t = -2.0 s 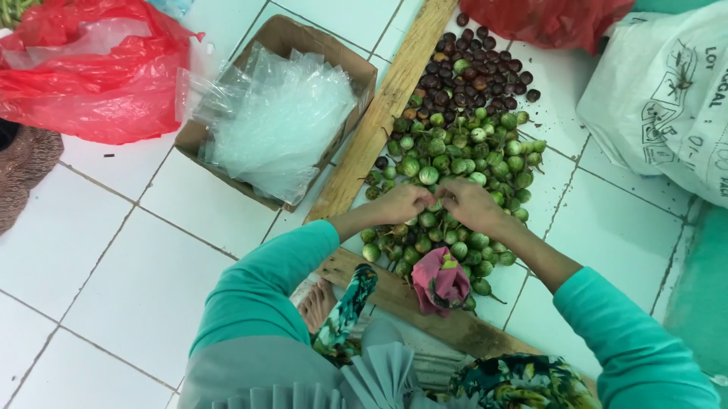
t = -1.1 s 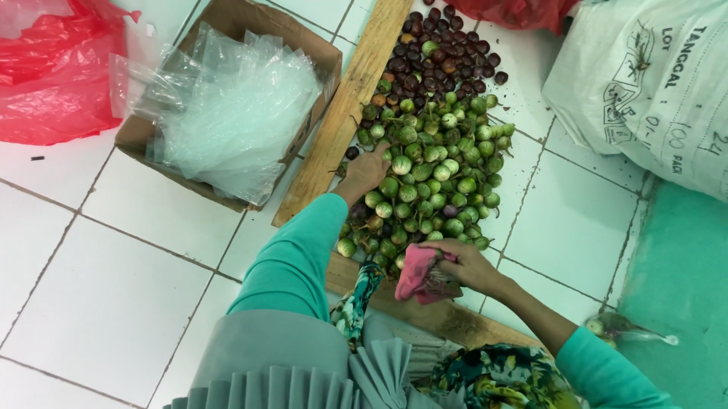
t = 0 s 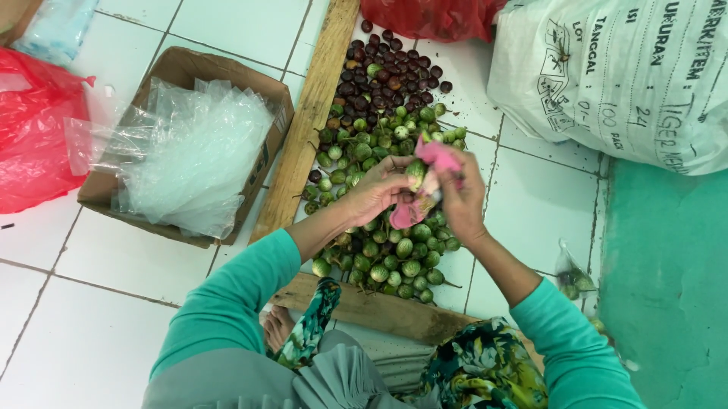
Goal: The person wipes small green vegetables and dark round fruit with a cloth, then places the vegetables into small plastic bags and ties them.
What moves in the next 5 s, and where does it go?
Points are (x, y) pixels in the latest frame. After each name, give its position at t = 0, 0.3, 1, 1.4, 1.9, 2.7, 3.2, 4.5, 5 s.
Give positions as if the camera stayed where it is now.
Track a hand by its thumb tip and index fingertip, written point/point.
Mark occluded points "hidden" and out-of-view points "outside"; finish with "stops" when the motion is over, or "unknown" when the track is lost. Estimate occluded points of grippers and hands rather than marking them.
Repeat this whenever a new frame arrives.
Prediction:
pink patterned cloth: (430, 180) (435, 194) (448, 193) (430, 204) (463, 170) (436, 219) (419, 255) (391, 290) (391, 290)
small round green eggplant: (415, 174) (418, 189) (413, 199) (419, 208) (415, 187) (416, 195) (393, 223) (329, 209) (339, 207)
left hand: (414, 179)/(414, 164) (419, 202)/(424, 175) (407, 197)/(413, 189) (424, 209)/(425, 200) (406, 178)/(412, 183) (411, 177)/(417, 185) (388, 204)/(395, 212) (189, 202)/(186, 197) (197, 135)/(194, 138)
right hand: (443, 166)/(440, 147) (455, 168)/(454, 151) (457, 165)/(453, 165) (422, 182)/(435, 171) (457, 172)/(475, 135) (430, 189)/(428, 162) (423, 212)/(418, 216) (360, 188)/(356, 201) (374, 185)/(369, 198)

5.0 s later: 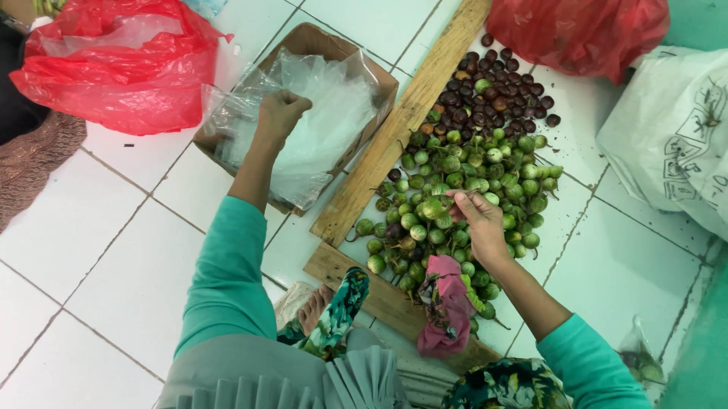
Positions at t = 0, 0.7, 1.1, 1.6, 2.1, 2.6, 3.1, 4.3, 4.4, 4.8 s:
small round green eggplant: (431, 208) (454, 240) (475, 233) (453, 225) (438, 184) hidden hidden hidden hidden hidden
small clear plastic bag: (284, 119) (442, 178) (444, 190) (435, 189) (421, 190) (388, 184) (391, 165) (434, 180) stops
left hand: (308, 105)/(303, 106) (462, 164)/(473, 149) (441, 179)/(453, 164) (418, 180)/(434, 178) (424, 179)/(440, 171) (397, 171)/(415, 164) (384, 154)/(401, 141) (457, 244)/(463, 245) (462, 251)/(473, 253) (467, 259)/(483, 264)
right hand: (459, 195)/(450, 207) (452, 225)/(450, 231) (471, 217)/(471, 220) (466, 207)/(465, 213) (448, 175)/(444, 174) (403, 176)/(402, 176) (419, 157)/(408, 144) (439, 297)/(429, 282) (436, 291)/(430, 286) (445, 312)/(432, 306)

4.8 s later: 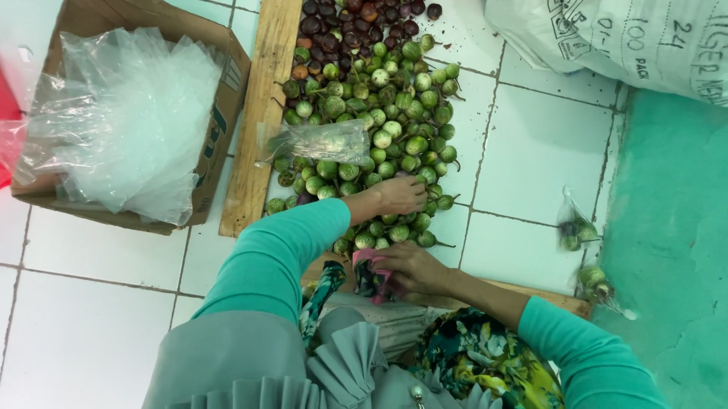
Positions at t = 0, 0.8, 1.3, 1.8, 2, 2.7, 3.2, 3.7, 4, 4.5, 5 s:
pink patterned cloth: (373, 275) (399, 174) (380, 174) (406, 170) (418, 167) (457, 153) (414, 188) (398, 193) (410, 182) (408, 171) (369, 255)
small round green eggplant: hidden hidden hidden (365, 152) (378, 165) (377, 180) (389, 197) (386, 192) (384, 189) (382, 169) (351, 139)
left hand: (400, 200)/(416, 200) (389, 176)/(400, 173) (383, 189)/(395, 170) (350, 146)/(363, 145) (366, 153)/(383, 137) (372, 167)/(379, 165) (390, 173)/(402, 189) (386, 180)/(393, 175) (383, 172)/(394, 176) (379, 149)/(387, 158) (360, 148)/(352, 126)
right hand: (386, 269)/(371, 268) (404, 207)/(402, 152) (378, 205)/(372, 170) (429, 179)/(423, 160) (448, 153)/(438, 149) (481, 124)/(481, 122) (402, 175)/(404, 162) (377, 200)/(374, 176) (399, 147)/(396, 140) (400, 170)/(393, 145) (370, 213)/(369, 197)

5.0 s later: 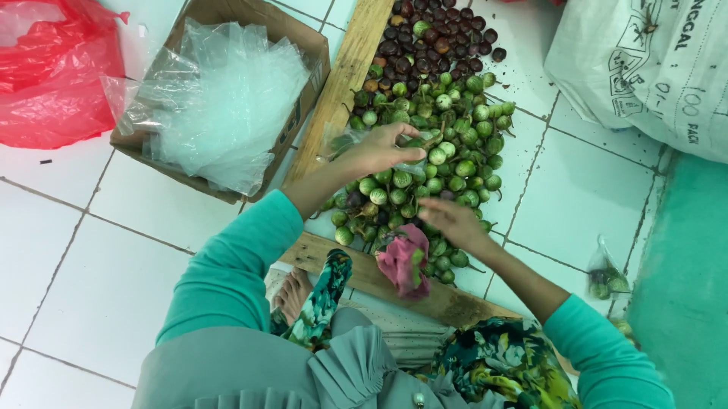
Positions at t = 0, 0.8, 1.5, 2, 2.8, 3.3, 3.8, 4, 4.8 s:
pink patterned cloth: (405, 260) (405, 260) (405, 260) (405, 260) (405, 260) (405, 260) (400, 266) (398, 261) (432, 202)
small clear plastic bag: (353, 145) (360, 143) (357, 136) (320, 135) (314, 129) (348, 128) (379, 130) stops
small round green eggplant: (414, 145) (456, 151) (370, 138) hidden hidden hidden hidden hidden hidden
left hand: (424, 154)/(416, 135) (406, 159)/(415, 155) (358, 128)/(349, 123) (331, 123)/(325, 124) (335, 112)/(327, 114) (337, 152)/(337, 146) (331, 182)/(337, 181) (333, 173)/(329, 174) (430, 184)/(438, 182)
right hand: (418, 217)/(417, 203) (483, 139)/(478, 136) (371, 120)/(370, 114) (333, 115)/(340, 111) (352, 111)/(353, 116) (391, 123)/(382, 122) (400, 266)/(380, 239) (405, 266)/(395, 261) (441, 206)/(439, 197)

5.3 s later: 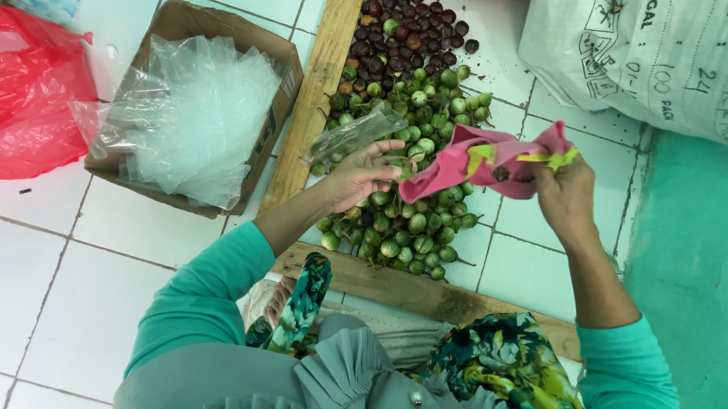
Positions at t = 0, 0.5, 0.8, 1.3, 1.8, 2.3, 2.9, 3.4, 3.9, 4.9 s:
pink patterned cloth: (487, 162) (424, 216) (438, 207) (420, 210) (440, 209) (419, 214) (407, 243) stops
small clear plastic bag: (356, 133) (356, 133) (356, 133) (356, 133) (356, 133) (356, 133) (356, 133) (356, 129) (313, 133) (278, 134)
small round green eggplant: (402, 172) (409, 208) (417, 194) (420, 185) (423, 176) (383, 142) (392, 135) (396, 115) hidden hidden
left hand: (396, 173)/(402, 144) (409, 203)/(420, 168) (417, 189)/(423, 160) (417, 184)/(422, 185) (414, 171)/(421, 165) (372, 137)/(382, 127) (406, 141)/(396, 113) (376, 125)/(377, 116) (322, 124)/(319, 118) (305, 141)/(275, 96)
right hand: (530, 158)/(533, 161) (415, 210)/(419, 192) (435, 183)/(440, 176) (425, 215)/(423, 188) (455, 191)/(452, 176) (438, 229)/(422, 200) (410, 132)/(402, 130) (409, 101)/(403, 102) (333, 111)/(333, 110) (310, 129)/(314, 129)

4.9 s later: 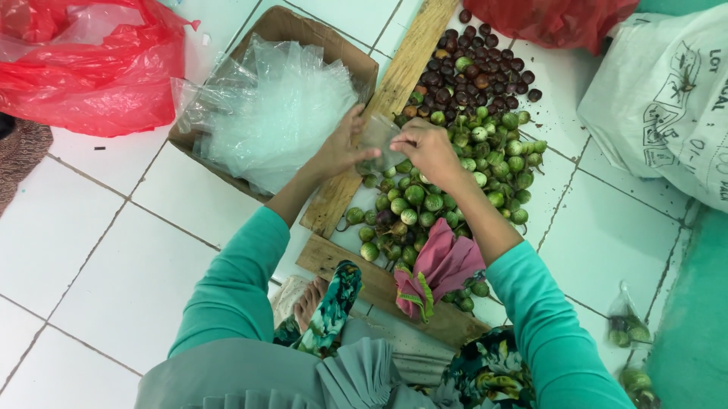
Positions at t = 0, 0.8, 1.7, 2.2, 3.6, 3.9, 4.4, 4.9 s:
small clear plastic bag: (379, 144) (550, 221) (698, 305) (588, 286) (626, 265) (631, 254) (583, 251) (561, 250)
left hand: (386, 154)/(363, 109) (461, 232)/(468, 216) (476, 244)/(468, 253) (471, 262)/(453, 268) (505, 256)/(478, 268) (512, 239)/(491, 264) (482, 242)/(459, 253) (477, 228)/(458, 244)
right hand: (391, 145)/(394, 145) (442, 158)/(446, 154) (564, 160)/(542, 161) (503, 202)/(492, 195) (534, 206)/(533, 201) (550, 198)/(548, 192) (514, 228)/(507, 224) (542, 236)/(543, 212)

